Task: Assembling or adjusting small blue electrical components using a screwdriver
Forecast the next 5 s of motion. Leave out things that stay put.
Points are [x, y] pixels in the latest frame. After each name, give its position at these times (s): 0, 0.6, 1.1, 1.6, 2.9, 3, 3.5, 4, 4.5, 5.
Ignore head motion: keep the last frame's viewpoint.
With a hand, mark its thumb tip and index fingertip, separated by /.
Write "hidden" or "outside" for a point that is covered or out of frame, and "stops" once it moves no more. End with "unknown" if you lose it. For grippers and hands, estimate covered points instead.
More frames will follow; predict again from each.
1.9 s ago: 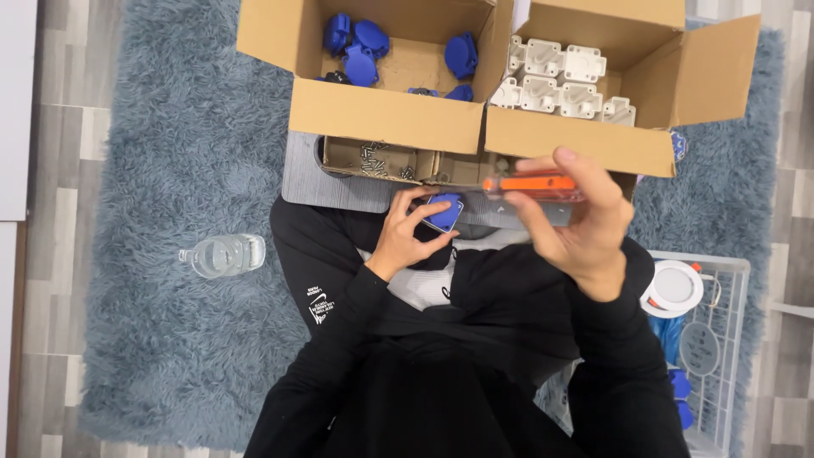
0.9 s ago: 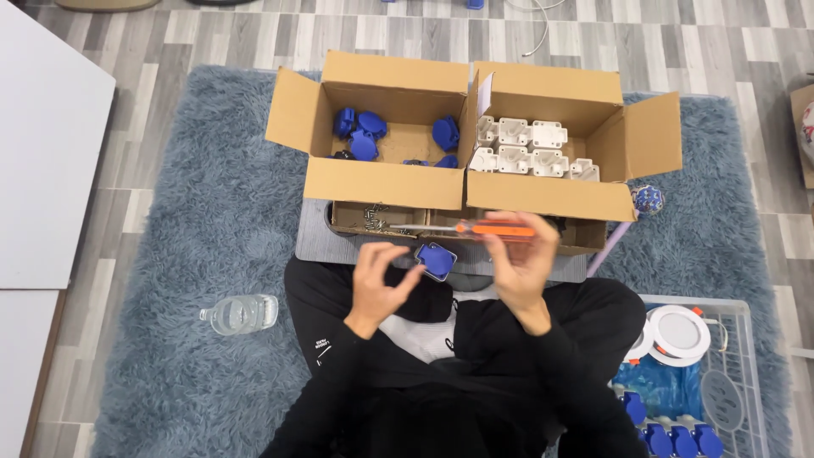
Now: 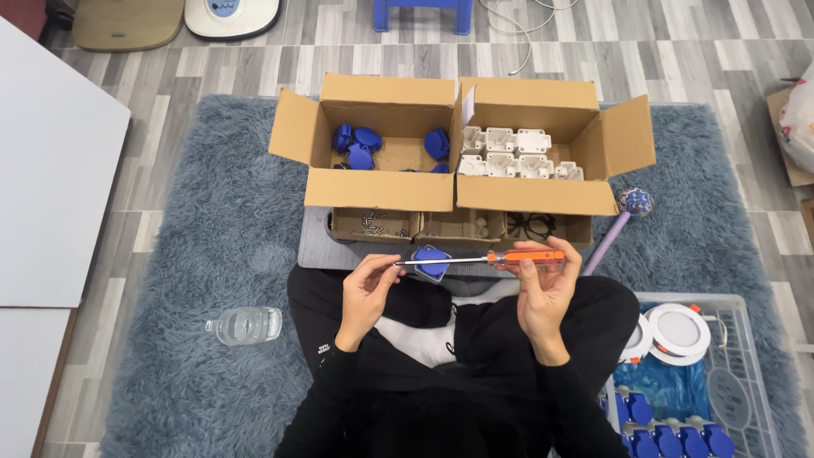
orange-handled screwdriver: [499, 258] [535, 362] [542, 411] [552, 313] [479, 275] [476, 275] [470, 273] [471, 285] stops
small metal screw: [399, 263] [415, 355] [430, 416] hidden [455, 329] [455, 330] hidden hidden hidden hidden
left hand: [398, 267]/[401, 256] [411, 361]/[413, 352] [435, 417]/[440, 418] [446, 316]/[416, 273] [451, 300]/[426, 263] stops
right hand: [528, 257]/[555, 237] [563, 366]/[603, 342] [564, 414]/[610, 384] [555, 303]/[597, 290] [455, 259]/[472, 221] [449, 264]/[467, 224] [462, 273]/[460, 225] [487, 280]/[450, 237] [448, 259]/[460, 231] [458, 279]/[450, 238]

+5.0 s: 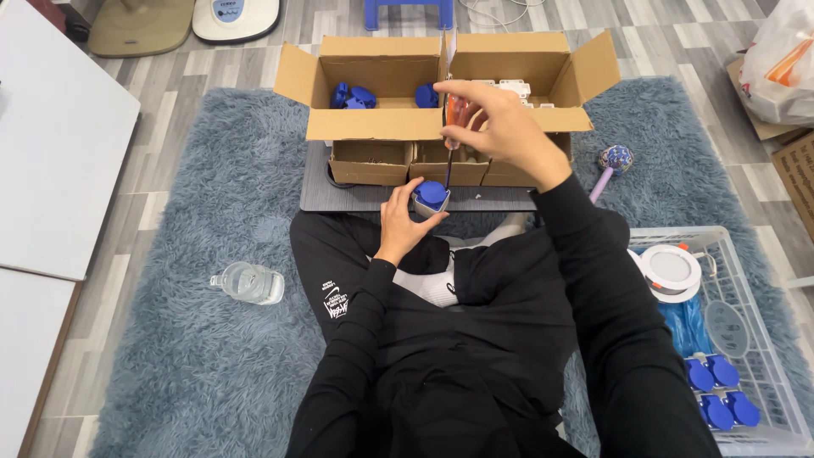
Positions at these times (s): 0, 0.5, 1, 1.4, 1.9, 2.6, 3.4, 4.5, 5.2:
right hand: [447, 135]/[438, 88] [474, 137]/[436, 82] [432, 124]/[444, 79] [449, 142]/[433, 87] [468, 138]/[441, 80] [457, 136]/[437, 78] [464, 138]/[436, 82] [443, 133]/[453, 95] [446, 131]/[451, 94]

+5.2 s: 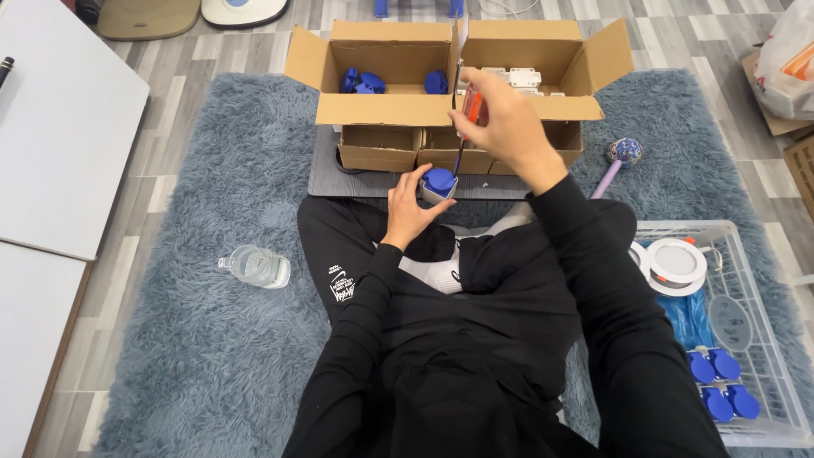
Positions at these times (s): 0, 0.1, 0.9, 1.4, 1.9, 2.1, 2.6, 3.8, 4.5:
orange-handled screwdriver: [468, 125] [466, 124] [429, 119] [437, 118] [472, 102] [474, 104] [488, 102] [511, 113] [452, 148]
small metal screw: hidden hidden hidden [387, 139] [390, 122] [390, 124] [391, 120] [392, 134] [402, 156]
left hand: [454, 203]/[429, 164] [454, 204]/[428, 165] [457, 200]/[431, 161] [456, 198]/[433, 157] [391, 135]/[391, 120] [394, 133]/[389, 118] [387, 129]/[387, 120] [387, 136]/[386, 130] [450, 173]/[450, 132]
right hand: [458, 113]/[465, 74] [452, 113]/[467, 68] [423, 116]/[431, 101] [445, 113]/[453, 97] [493, 96]/[511, 75] [498, 97]/[515, 77] [517, 93]/[533, 74] [552, 103]/[572, 82] [447, 158]/[460, 115]

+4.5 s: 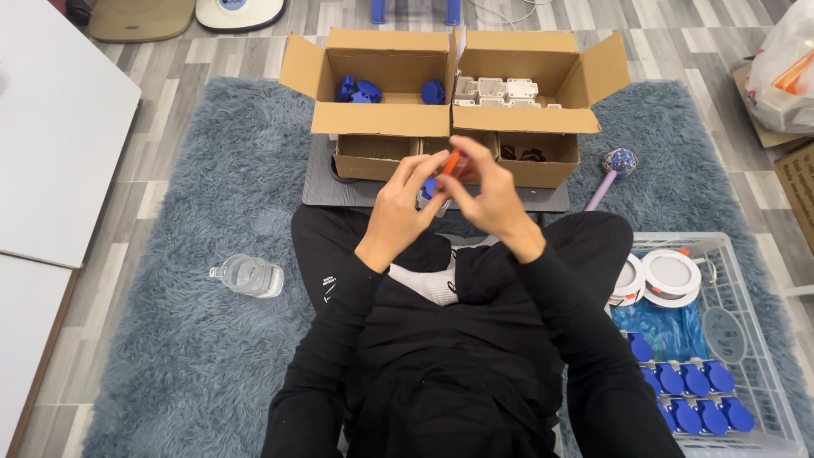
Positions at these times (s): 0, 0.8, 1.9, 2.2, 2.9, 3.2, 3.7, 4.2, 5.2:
orange-handled screwdriver: [449, 167] [390, 151] [403, 141] [409, 144] [411, 143] stops
small metal screw: [398, 174] [409, 202] [423, 190] hidden hidden hidden hidden hidden hidden
left hand: [446, 191]/[447, 151] [397, 152]/[373, 108] [406, 145]/[386, 102] [427, 142]/[402, 105] [424, 137]/[410, 108] [405, 130]/[412, 101] [412, 130]/[412, 100] [420, 131]/[417, 101] [430, 135]/[420, 102]
right hand: [443, 176]/[457, 134] [429, 205]/[442, 176] [432, 207]/[440, 185] stops

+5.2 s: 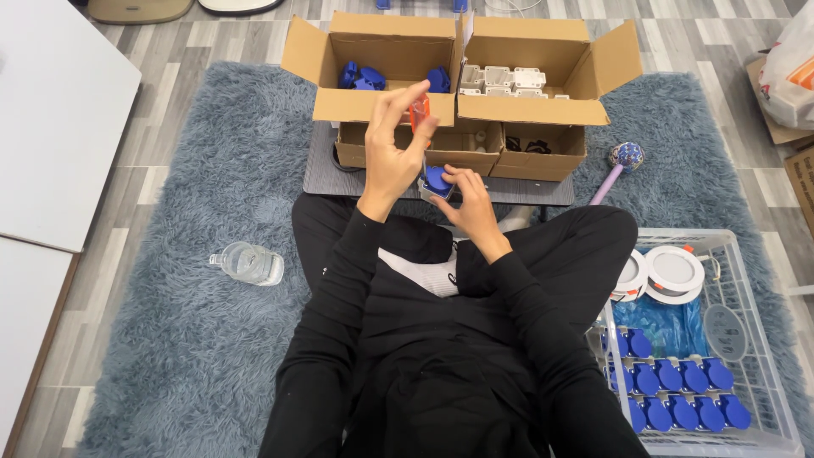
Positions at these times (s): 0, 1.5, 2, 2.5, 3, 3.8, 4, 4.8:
orange-handled screwdriver: [421, 127] [422, 128] [422, 127] [423, 127] [423, 128] [412, 120] [372, 86] [378, 118]
left hand: [436, 122]/[427, 86] [437, 121]/[429, 88] [440, 122]/[430, 87] [431, 121]/[428, 86] [422, 124]/[427, 86] [414, 128]/[411, 73] [376, 94]/[345, 36] [383, 125]/[364, 90]

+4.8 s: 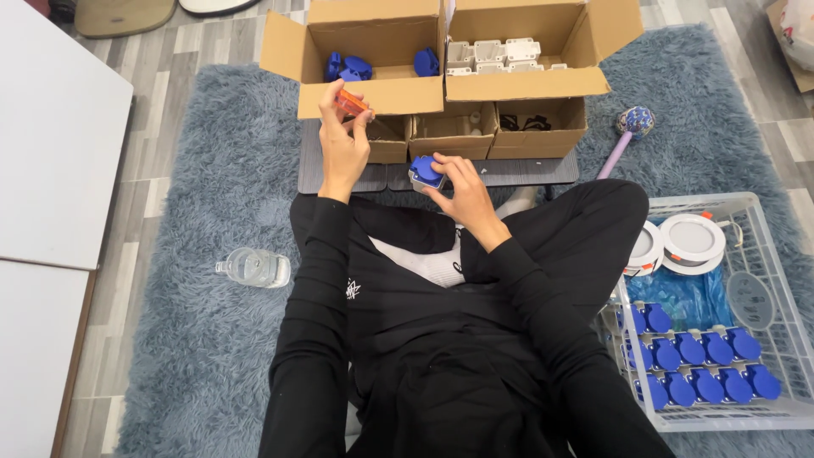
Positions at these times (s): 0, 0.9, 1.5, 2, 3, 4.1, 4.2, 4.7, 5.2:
orange-handled screwdriver: [361, 111] [323, 112] [299, 117] [290, 119] [308, 130] [306, 138] [309, 139] [332, 142] [349, 143]
small metal screw: hidden [388, 129] [390, 116] [388, 115] [415, 120] [404, 151] [400, 158] [400, 175] [405, 180]
left hand: [367, 117]/[342, 84] [326, 109]/[272, 82] [292, 113]/[226, 98] [280, 116]/[211, 104] [299, 128]/[224, 116] [299, 127]/[221, 105] [304, 130]/[230, 104] [341, 140]/[279, 99] [357, 141]/[305, 100]
right hand: [426, 188]/[433, 165] [422, 186]/[429, 162] [393, 127]/[390, 112] [389, 120]/[388, 109] [427, 121]/[429, 111] [418, 166]/[417, 138] [423, 181]/[416, 157] [424, 191]/[415, 167] [416, 198]/[415, 163]

